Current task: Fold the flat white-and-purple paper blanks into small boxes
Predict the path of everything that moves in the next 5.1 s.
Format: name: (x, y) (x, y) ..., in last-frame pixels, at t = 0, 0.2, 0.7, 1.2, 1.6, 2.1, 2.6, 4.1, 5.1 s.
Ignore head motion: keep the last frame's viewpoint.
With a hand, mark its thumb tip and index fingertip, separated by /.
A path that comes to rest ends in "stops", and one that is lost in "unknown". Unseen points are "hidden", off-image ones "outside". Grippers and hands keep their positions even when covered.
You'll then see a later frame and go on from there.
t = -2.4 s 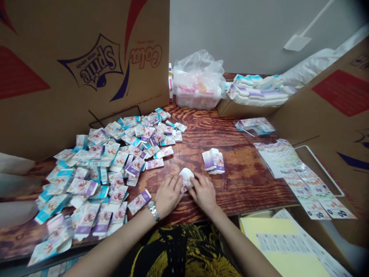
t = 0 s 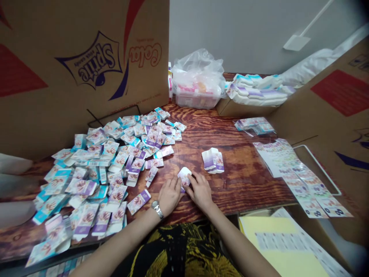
white-and-purple paper box: (152, 176) (160, 178) stops
white-and-purple paper box: (184, 182) (184, 181) (180, 177) (181, 182) (181, 181) (175, 178) (150, 170) stops
left hand: (183, 192)/(182, 179) (183, 191)/(182, 177) (179, 185)/(176, 168) (181, 188)/(181, 176) (179, 189)/(179, 171) (173, 181)/(171, 163) (184, 192)/(184, 183) (179, 189)/(178, 170) (180, 187)/(176, 167)

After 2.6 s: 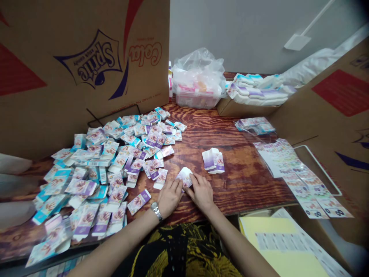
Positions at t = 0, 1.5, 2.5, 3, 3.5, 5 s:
white-and-purple paper box: (184, 179) (182, 182) (181, 182) (161, 170) stops
left hand: (185, 193)/(185, 183) (180, 189)/(179, 170) (181, 187)/(177, 168) (184, 189)/(188, 179) (185, 189)/(187, 182) (185, 186)/(182, 168)
right hand: (187, 187)/(189, 177) (185, 181)/(182, 178) (186, 186)/(183, 177) (197, 185)/(195, 183) (191, 189)/(192, 183) (194, 184)/(189, 174)

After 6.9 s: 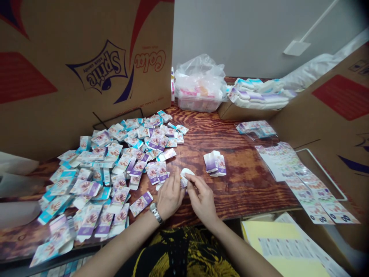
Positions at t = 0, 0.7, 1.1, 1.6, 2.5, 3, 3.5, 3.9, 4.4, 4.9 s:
white-and-purple paper box: (183, 181) (163, 174) (163, 174) (163, 174) (163, 174) hidden hidden hidden hidden hidden
white-and-purple paper box: hidden (187, 180) (186, 182) (183, 180) (182, 183) (152, 185) stops
white-and-purple paper box: hidden hidden hidden hidden hidden (186, 180) (186, 179) (187, 181) (183, 183) (151, 160)
left hand: (182, 186)/(179, 169) (184, 190)/(185, 179) (184, 191)/(184, 177) (182, 186)/(181, 171) (179, 187)/(178, 169) (180, 191)/(185, 178) (183, 188)/(184, 173) (185, 189)/(186, 177) (183, 189)/(182, 171) (163, 176)/(166, 160)

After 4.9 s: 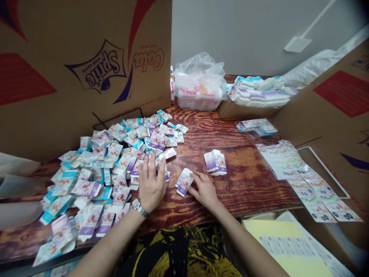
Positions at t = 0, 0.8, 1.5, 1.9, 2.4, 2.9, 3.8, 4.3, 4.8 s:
white-and-purple paper box: (184, 185) (184, 178) (182, 184) (161, 167) (149, 176) stops
white-and-purple paper box: hidden hidden hidden (183, 185) (185, 179) (185, 178) (183, 182) (182, 183) (146, 162)
left hand: (164, 175)/(166, 160) (182, 187)/(181, 171) (182, 190)/(181, 173) (170, 181)/(174, 169) (182, 193)/(186, 181) (180, 192)/(184, 177) (184, 189)/(185, 180) (182, 190)/(181, 170) (161, 173)/(161, 159)
right hand: (188, 185)/(190, 175) (190, 186)/(187, 178) (188, 182)/(184, 181) (191, 181)/(188, 171) (187, 185)/(187, 179) (187, 183)/(185, 180) (188, 184)/(185, 184) (187, 181)/(183, 179) (188, 180)/(188, 172)

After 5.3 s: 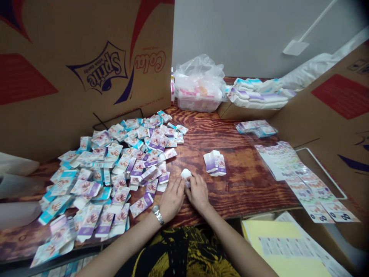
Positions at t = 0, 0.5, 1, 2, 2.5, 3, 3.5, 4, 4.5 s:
white-and-purple paper box: (186, 179) (183, 179) (183, 182) (132, 163) (131, 177) stops
white-and-purple paper box: hidden hidden hidden (182, 187) (184, 179) stops
left hand: (182, 194)/(186, 180) (181, 189)/(180, 172) (182, 191)/(185, 179) (146, 174)/(145, 159) (182, 194)/(184, 178) (181, 187)/(181, 171) stops
right hand: (186, 185)/(186, 180) (188, 185)/(186, 178) (190, 178)/(186, 177) (184, 189)/(188, 178) (187, 183)/(187, 181) (189, 186)/(187, 179) (189, 180)/(185, 178) (189, 185)/(182, 176) (190, 185)/(182, 178)

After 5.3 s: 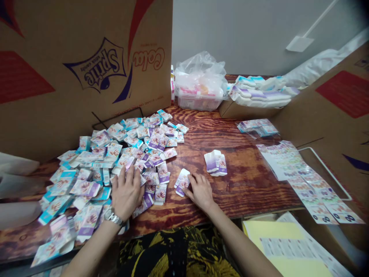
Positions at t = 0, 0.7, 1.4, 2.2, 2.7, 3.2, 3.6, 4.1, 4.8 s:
white-and-purple paper box: (137, 181) (135, 190) stops
white-and-purple paper box: (183, 185) (184, 183) (184, 181) (184, 183) (182, 184) (158, 181) (152, 182) stops
left hand: (144, 183)/(141, 168) (179, 195)/(180, 179) (183, 196)/(180, 178) (181, 193)/(185, 181) (181, 190)/(178, 171) (172, 191)/(176, 173) (173, 193)/(172, 180) (182, 187)/(183, 171) (182, 190)/(183, 175)
right hand: (185, 188)/(187, 177) (183, 190)/(185, 180) (186, 183)/(185, 185) (191, 179)/(186, 177) (188, 185)/(181, 179) (191, 181)/(187, 172) (184, 187)/(186, 178) (187, 183)/(186, 184) (188, 179)/(185, 177)

